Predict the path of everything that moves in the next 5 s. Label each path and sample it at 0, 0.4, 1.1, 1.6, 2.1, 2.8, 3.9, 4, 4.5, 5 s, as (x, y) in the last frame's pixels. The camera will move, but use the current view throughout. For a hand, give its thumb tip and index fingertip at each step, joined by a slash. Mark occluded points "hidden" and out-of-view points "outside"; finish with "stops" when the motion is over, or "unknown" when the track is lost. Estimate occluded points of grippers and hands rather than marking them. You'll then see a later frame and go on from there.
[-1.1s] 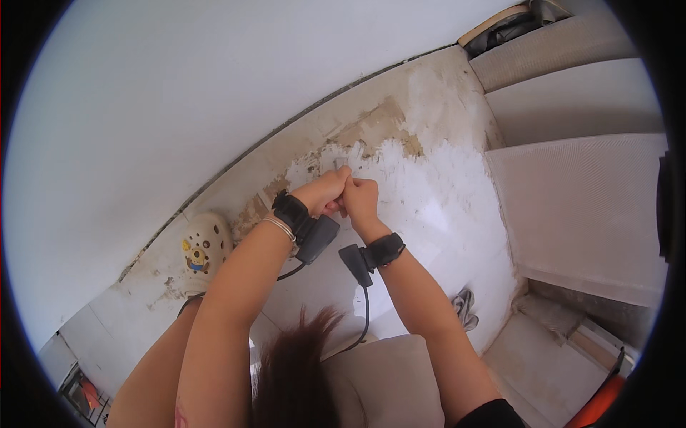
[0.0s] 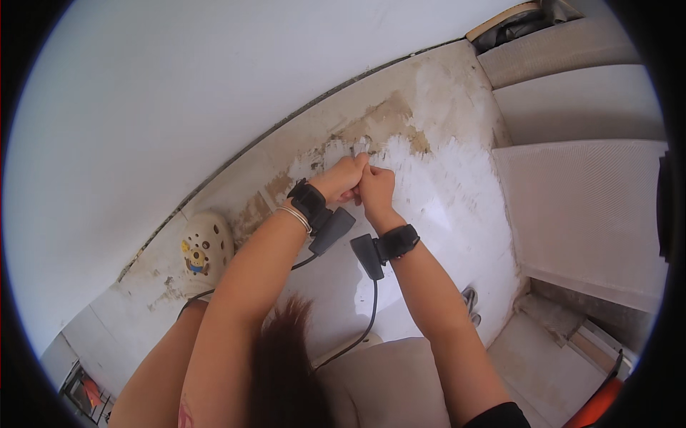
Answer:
metal scraper: (361, 157) (356, 161) (355, 154) (351, 170) (299, 177) (294, 183) (296, 187) (294, 191) (306, 174) (302, 176)
left hand: (364, 156)/(362, 182) (359, 156)/(356, 181) (362, 152)/(359, 178) (356, 167)/(352, 192) (316, 159)/(306, 198) (310, 173)/(300, 212) (300, 180)/(300, 199) (297, 181)/(296, 202) (311, 166)/(310, 188) (306, 163)/(305, 185)
right hand: (362, 160)/(351, 179) (357, 159)/(348, 180) (358, 157)/(348, 176) (354, 170)/(342, 187) (307, 167)/(299, 189) (301, 192)/(302, 207) (300, 196)/(289, 211) (300, 197)/(285, 213) (310, 182)/(299, 195) (304, 181)/(293, 199)

